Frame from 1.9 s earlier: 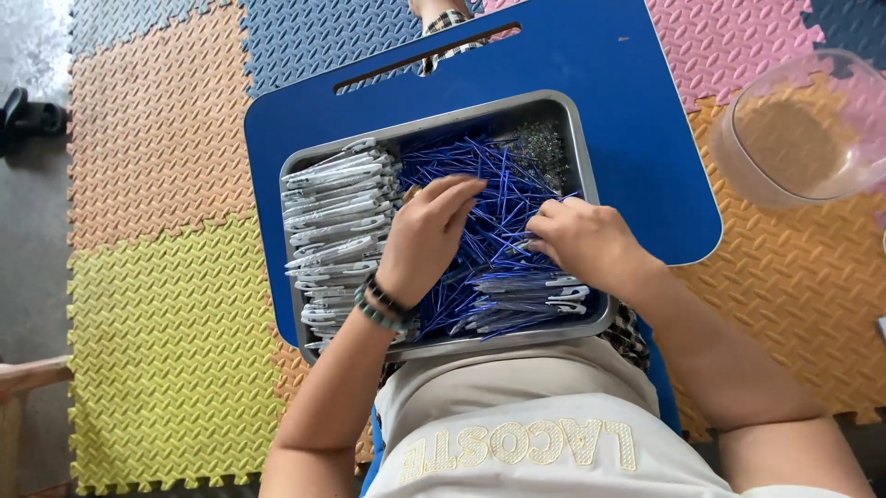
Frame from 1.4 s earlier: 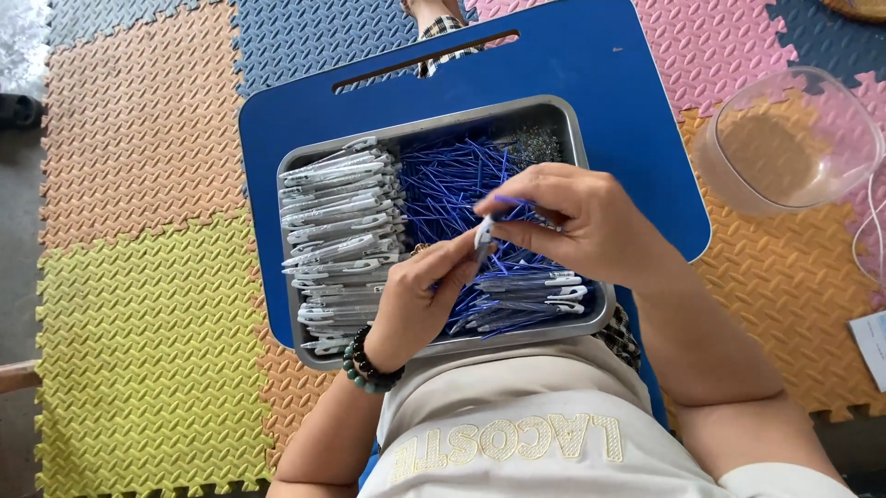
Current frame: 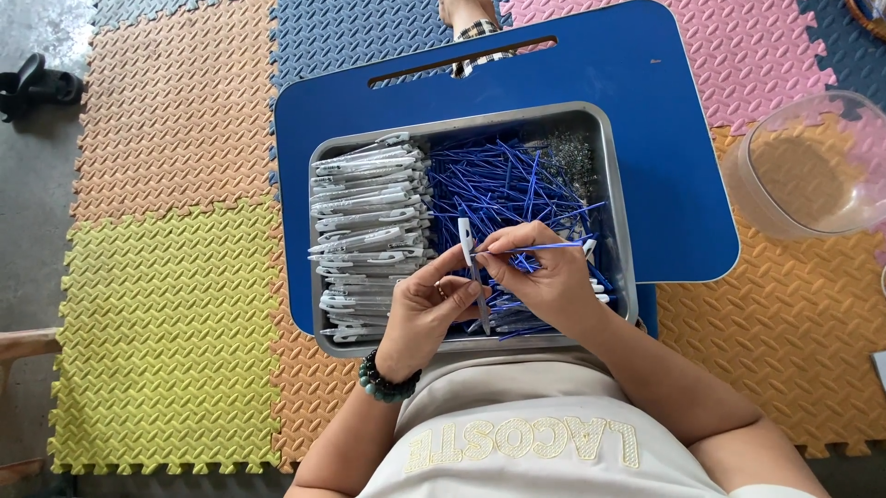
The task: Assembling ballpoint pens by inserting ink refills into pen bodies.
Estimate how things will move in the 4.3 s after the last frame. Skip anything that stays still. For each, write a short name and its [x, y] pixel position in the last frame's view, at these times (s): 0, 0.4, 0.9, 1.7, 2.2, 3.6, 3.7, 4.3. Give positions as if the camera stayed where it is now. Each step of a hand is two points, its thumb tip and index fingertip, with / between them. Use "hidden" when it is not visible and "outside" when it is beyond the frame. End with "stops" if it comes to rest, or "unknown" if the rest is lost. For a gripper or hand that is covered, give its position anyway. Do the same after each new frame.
white and clear pen body: [473, 273] [474, 271] [486, 293] [453, 306] [431, 314] hidden hidden hidden
blue ink refill: [533, 248] [522, 278] [542, 199] [502, 228] [481, 243] hidden hidden [590, 224]
left hand: [472, 289]/[463, 247] [470, 289]/[459, 249] [486, 306]/[485, 262] [448, 300]/[457, 258] [431, 288]/[451, 270] [354, 216]/[349, 222] [353, 217]/[347, 220] [413, 246]/[411, 230]
right hand: [484, 262]/[492, 253] [481, 268]/[484, 265] [489, 222]/[489, 226] [488, 232]/[490, 199] [493, 230]/[468, 232] [590, 204]/[575, 200] [581, 238]/[577, 235] [584, 264]/[566, 236]

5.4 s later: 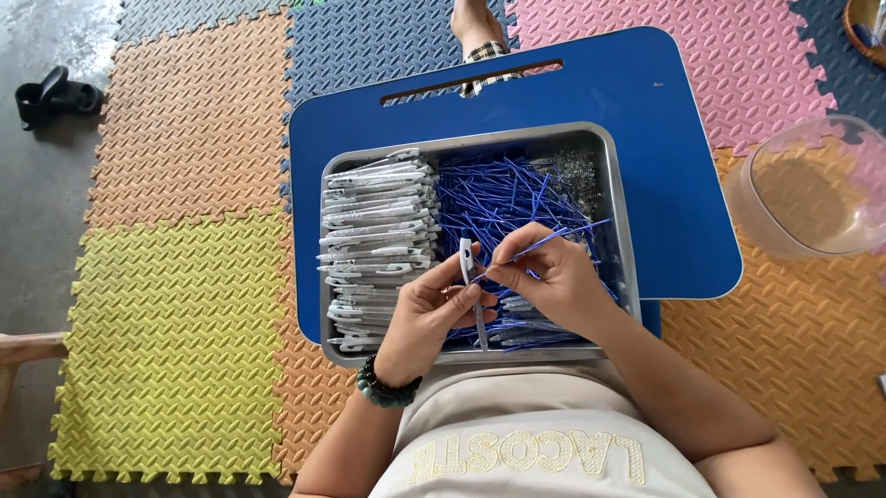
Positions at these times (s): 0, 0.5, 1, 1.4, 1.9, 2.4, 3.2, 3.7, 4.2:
white and clear pen body: [473, 292] [477, 291] [477, 292] [474, 291] [482, 308] [461, 318] [426, 315] [422, 319] [396, 313]
blue ink refill: [523, 253] [539, 271] [536, 292] [525, 304] [544, 230] [579, 188] [520, 260] [520, 249] [573, 211]
left hand: [474, 289]/[473, 249] [484, 296]/[473, 244] [489, 303]/[469, 248] [483, 297]/[463, 248] [485, 320]/[485, 272] [466, 320]/[465, 267] [451, 276]/[463, 274] [448, 278]/[459, 277] [396, 271]/[407, 249]
right hand: [492, 273]/[501, 266] [488, 281]/[495, 275] [483, 284]/[496, 285] [478, 288]/[488, 291] [496, 242]/[492, 250] [524, 194]/[530, 209] [498, 267]/[484, 269] [513, 243]/[492, 247] [573, 200]/[557, 207]

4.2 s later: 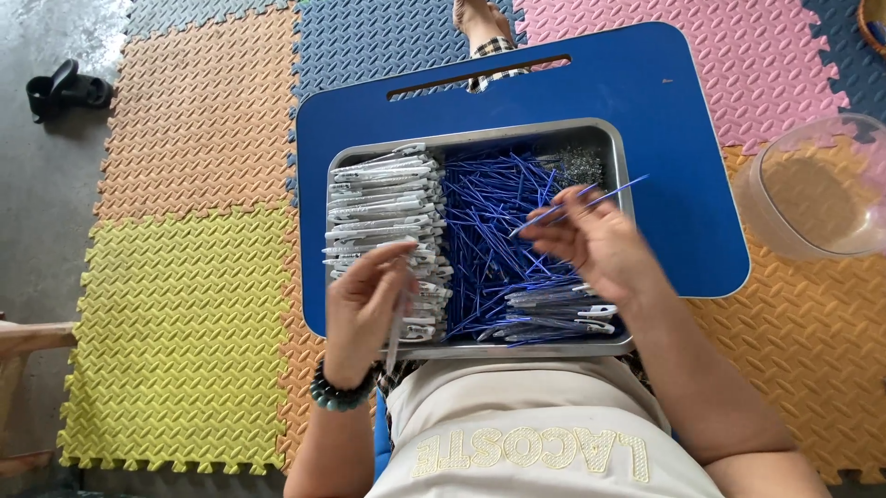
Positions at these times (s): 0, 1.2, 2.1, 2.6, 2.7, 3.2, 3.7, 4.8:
white and clear pen body: hidden hidden [563, 271] [485, 278] [484, 277] [492, 281] [491, 282] [463, 320]
blue ink refill: [580, 205] [578, 166] [694, 178] [572, 237] [557, 254] [556, 276] [545, 292] hidden
left hand: [401, 264]/[412, 243] [392, 260]/[384, 254] [571, 288]/[572, 276] [484, 280]/[481, 239] [483, 282]/[479, 239] [490, 290]/[481, 246] [489, 286]/[479, 247] [461, 306]/[468, 267]
right hand: [580, 194]/[564, 201] [566, 171]/[566, 181] [660, 172]/[629, 192] [525, 268]/[529, 250] [507, 275]/[515, 263] [498, 276]/[509, 268] [495, 279]/[504, 279] [493, 248]/[515, 178]

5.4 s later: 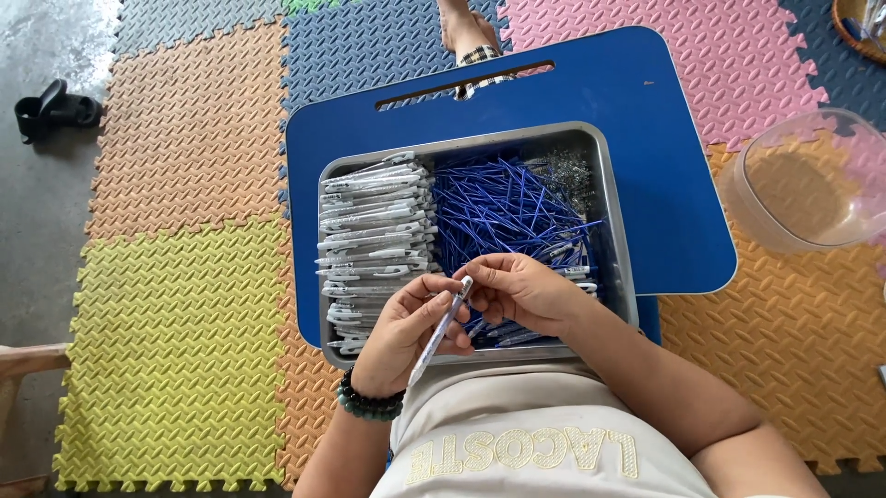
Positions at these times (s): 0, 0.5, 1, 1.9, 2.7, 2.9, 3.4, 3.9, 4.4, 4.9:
white and clear pen body: [440, 331] [426, 276] [410, 271] [400, 259] [428, 264] [448, 263] [648, 173] [643, 170] [652, 172] [643, 166]
left hand: [441, 289]/[452, 270] [436, 290]/[441, 259] [420, 274]/[427, 261] [410, 259]/[414, 257] [427, 255]/[422, 259] [472, 280]/[460, 278] [453, 275]/[453, 253] [443, 272]/[445, 255] stops
right hand: [480, 255]/[460, 267] [480, 259]/[468, 269] [483, 271]/[469, 269] [485, 270]/[470, 265] [481, 282]/[456, 270] [461, 297]/[462, 239] [662, 160]/[672, 157] [658, 163]/[666, 166] [682, 162]/[684, 166] [669, 167]/[667, 153]

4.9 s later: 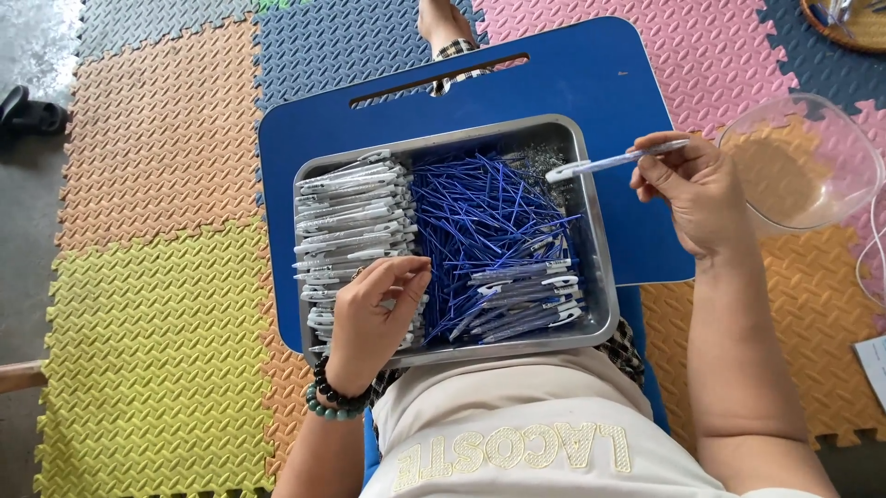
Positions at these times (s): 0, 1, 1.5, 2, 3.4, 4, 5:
white and clear pen body: [617, 160] [570, 228] [491, 296] [474, 301] [471, 254] [638, 171] [632, 149]
blue ink refill: hidden hidden [537, 232] [523, 226] [481, 325] [715, 138] [709, 133]
left hand: [426, 280]/[427, 265] [478, 263]/[484, 233] [497, 280]/[489, 242] [480, 298]/[490, 275] [472, 251]/[457, 219] [404, 302]/[397, 260] [345, 293]/[328, 254]
right hand: [643, 160]/[640, 147] [561, 235]/[547, 224] [525, 233]/[535, 223] [517, 233]/[513, 234] [476, 304]/[462, 303] [691, 145]/[680, 146] [662, 142]/[668, 144]

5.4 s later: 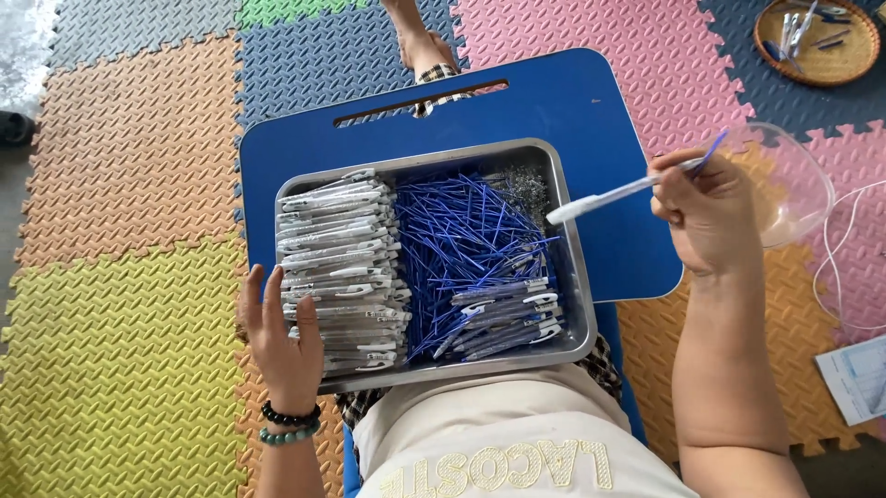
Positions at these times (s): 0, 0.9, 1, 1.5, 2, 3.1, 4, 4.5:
white and clear pen body: [619, 192] [596, 201] [602, 190] [617, 187] [594, 197] [582, 178] [583, 192] [594, 195]
blue ink refill: [705, 158] [656, 187] [667, 170] [681, 164] [654, 186] [660, 165] [666, 167] [695, 173]
left hand: [309, 297]/[284, 270] [289, 304]/[264, 274] [286, 305]/[263, 275] [288, 304]/[259, 275] [291, 302]/[260, 273] [291, 303]/[263, 274] stops
right hand: [669, 173]/[663, 164] [636, 185]/[630, 188] [647, 172]/[639, 174] [674, 169]/[659, 174] [618, 184]/[622, 188] [611, 167]/[611, 156] [618, 176]/[623, 163] [647, 183]/[648, 176]

